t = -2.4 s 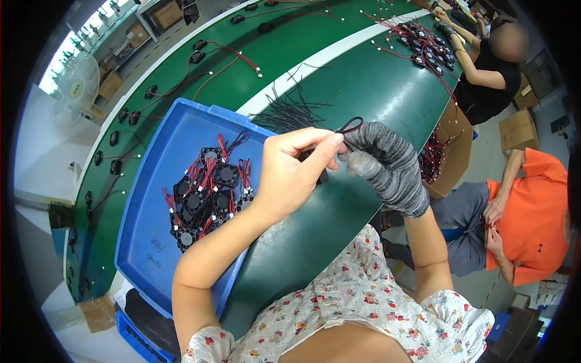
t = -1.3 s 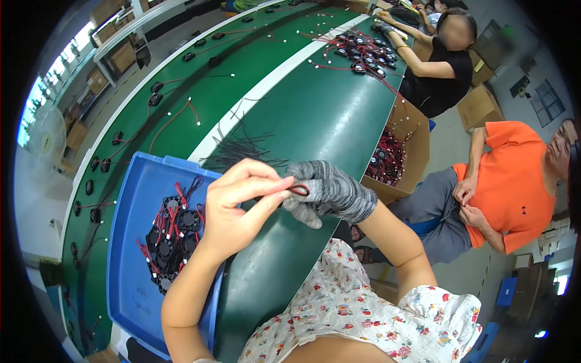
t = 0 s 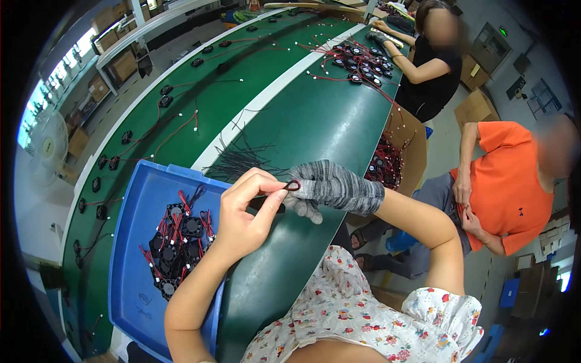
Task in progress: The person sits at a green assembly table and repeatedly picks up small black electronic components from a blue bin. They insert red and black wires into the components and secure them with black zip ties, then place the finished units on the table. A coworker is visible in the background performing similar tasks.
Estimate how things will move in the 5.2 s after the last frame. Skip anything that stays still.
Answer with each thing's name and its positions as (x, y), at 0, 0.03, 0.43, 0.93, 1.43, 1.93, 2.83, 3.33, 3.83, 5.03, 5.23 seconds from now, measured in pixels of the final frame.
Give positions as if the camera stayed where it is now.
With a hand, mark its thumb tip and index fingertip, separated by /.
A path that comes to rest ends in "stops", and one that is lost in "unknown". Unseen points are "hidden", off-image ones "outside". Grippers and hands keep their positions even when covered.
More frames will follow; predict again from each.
small black fan with red and black wires: (279, 207) (279, 208) (283, 220) (273, 221) (268, 238) (266, 251) (216, 257) stops
bunch of black twist ties: (238, 161) (238, 161) (238, 161) (238, 161) (238, 161) (238, 161) (238, 161) (238, 161) (227, 168) (309, 157) (318, 153)
black twist tie: hidden hidden hidden (288, 178) (296, 196) hidden hidden hidden hidden hidden hidden
left hand: (280, 191)/(278, 190) (281, 192)/(279, 191) (283, 191)/(282, 195) (278, 178)/(281, 183) (290, 194)/(293, 199) (293, 218)/(299, 215) (322, 230)/(323, 215) (327, 213)/(325, 200) (309, 224)/(312, 211) (301, 186)/(282, 151) (302, 181)/(285, 147)
right hand: (292, 184)/(290, 201) (292, 187)/(291, 202) (295, 198)/(298, 194) (300, 174)/(295, 173) (303, 184)/(302, 177) (306, 204)/(305, 201) (349, 129)/(315, 122) (349, 116)/(325, 110) (239, 172)/(230, 146) (309, 158)/(312, 125) (341, 97)/(348, 87)

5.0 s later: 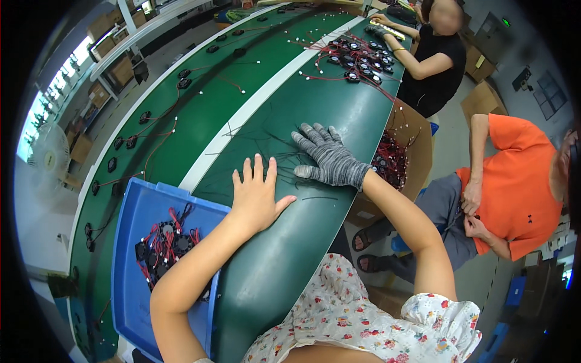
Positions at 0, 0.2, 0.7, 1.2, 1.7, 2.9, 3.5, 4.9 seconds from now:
small black fan with red and black wires: (352, 77) (352, 77) (352, 77) (298, 75) (241, 159) (283, 236) (295, 251) (284, 248)
left hand: (290, 197)/(269, 160) (290, 192)/(272, 157) (287, 191)/(276, 160) (285, 126)/(272, 94) (256, 151)/(260, 148) (292, 220)/(304, 218) (298, 228)/(306, 243) (280, 220)/(284, 237)
right hand: (299, 167)/(303, 130) (335, 98)/(342, 86) (352, 78)/(357, 79) (309, 67)/(313, 72) (340, 174)/(344, 171) (299, 171)/(303, 160) (340, 143)/(326, 146) (301, 196)/(275, 210)

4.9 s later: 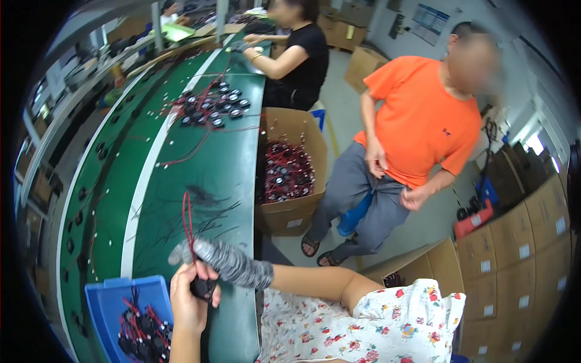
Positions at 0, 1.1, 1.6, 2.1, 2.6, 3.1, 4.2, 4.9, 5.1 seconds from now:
small black fan with red and black wires: (202, 288) (221, 292) (224, 292) (224, 293) (229, 295) (229, 289) (207, 283) (214, 290) (214, 291)
left hand: (189, 268)/(201, 280) (217, 274)/(232, 283) (217, 273)/(234, 279) (214, 274)/(234, 279) (222, 270)/(235, 287) (226, 270)/(236, 282) (198, 260)/(211, 264) (205, 267)/(218, 275) (203, 266)/(216, 274)
right hand: (197, 242)/(187, 262) (216, 245)/(210, 238) (215, 249)/(212, 244) (224, 258)/(223, 254) (228, 262)/(221, 258) (219, 254)/(222, 250) (238, 232)/(237, 223) (212, 258)/(207, 256) (210, 258)/(209, 259)

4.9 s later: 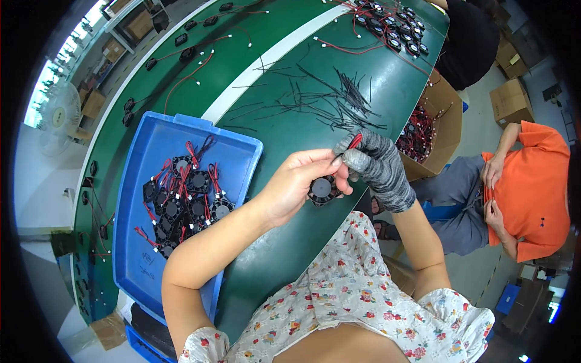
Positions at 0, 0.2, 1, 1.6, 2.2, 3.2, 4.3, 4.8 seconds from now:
small black fan with red and black wires: (322, 188) (323, 189) (315, 169) hidden hidden (316, 188) (322, 184) (322, 197)
left hand: (336, 160)/(343, 176) (336, 157)/(343, 175) (332, 149)/(335, 160) (324, 147)/(325, 146) (335, 169)/(338, 162) (325, 167)/(323, 169) (334, 151)/(333, 158) (341, 156)/(341, 164)
right hand: (346, 155)/(339, 149) (346, 153)/(341, 153) (343, 163)/(337, 162) (335, 164)/(341, 151) (354, 163)/(344, 192) (337, 172)/(340, 176) (361, 149)/(354, 150) (355, 163)/(357, 156)

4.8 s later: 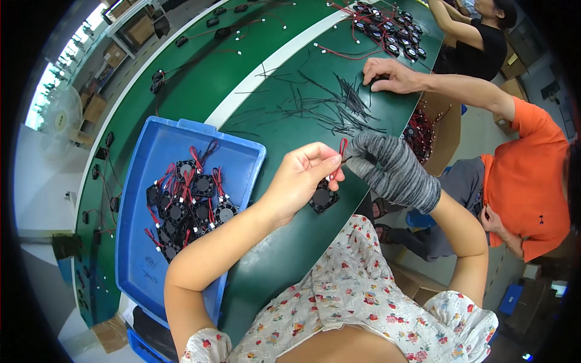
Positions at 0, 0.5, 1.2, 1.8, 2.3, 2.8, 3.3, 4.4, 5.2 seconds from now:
small black fan with red and black wires: hidden hidden hidden (383, 47) (360, 74) (311, 182) (300, 199) (301, 205) (310, 221)
black twist tie: (346, 160) (354, 177) hidden hidden hidden hidden hidden hidden hidden
left hand: (341, 158)/(341, 165) (351, 176)/(350, 182) (189, 188)/(188, 177) (196, 173)/(188, 143) (319, 136)/(305, 73) (325, 174)/(338, 154) (320, 185)/(331, 175) (301, 173)/(316, 193) (311, 191)/(316, 212)
right hand: (355, 164)/(357, 157) (362, 172)/(358, 166) (388, 60)/(391, 52) (380, 37)/(381, 44) outside (399, 36)/outside (332, 114)/(340, 71) (309, 152)/(303, 144) (336, 141)/(309, 146)

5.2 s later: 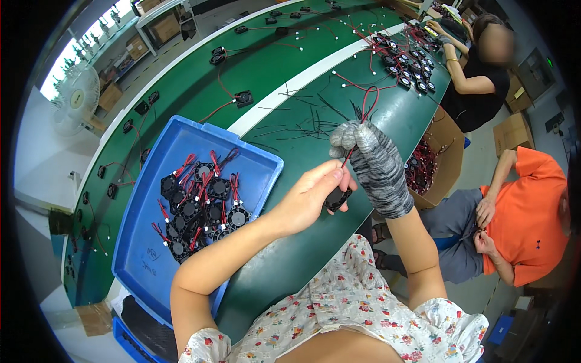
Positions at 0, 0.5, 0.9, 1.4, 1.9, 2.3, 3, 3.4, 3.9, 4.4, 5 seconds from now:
small black fan with red and black wires: (337, 197) (332, 201) (332, 200) (332, 207) (333, 207) (337, 212) (320, 189) (318, 187) (315, 185) (310, 177) (309, 178)
black twist tie: hidden hidden hidden hidden hidden hidden hidden hidden (341, 128) (341, 166) (318, 157)
left hand: (341, 169)/(342, 191) (340, 174)/(353, 192) (338, 172)/(354, 189) (338, 171)/(343, 197) (341, 176)/(337, 197) (350, 187)/(343, 208) (318, 159)/(326, 178) unknown
right hand: (365, 129)/(341, 134) (353, 162)/(338, 144) (357, 167)/(336, 149) (355, 176)/(334, 157) (368, 144)/(358, 129) (350, 164)/(344, 166) (361, 163)/(365, 155) (352, 148)/(353, 142) (351, 130)/(348, 125) (332, 156)/(329, 151) (327, 165)/(325, 168)

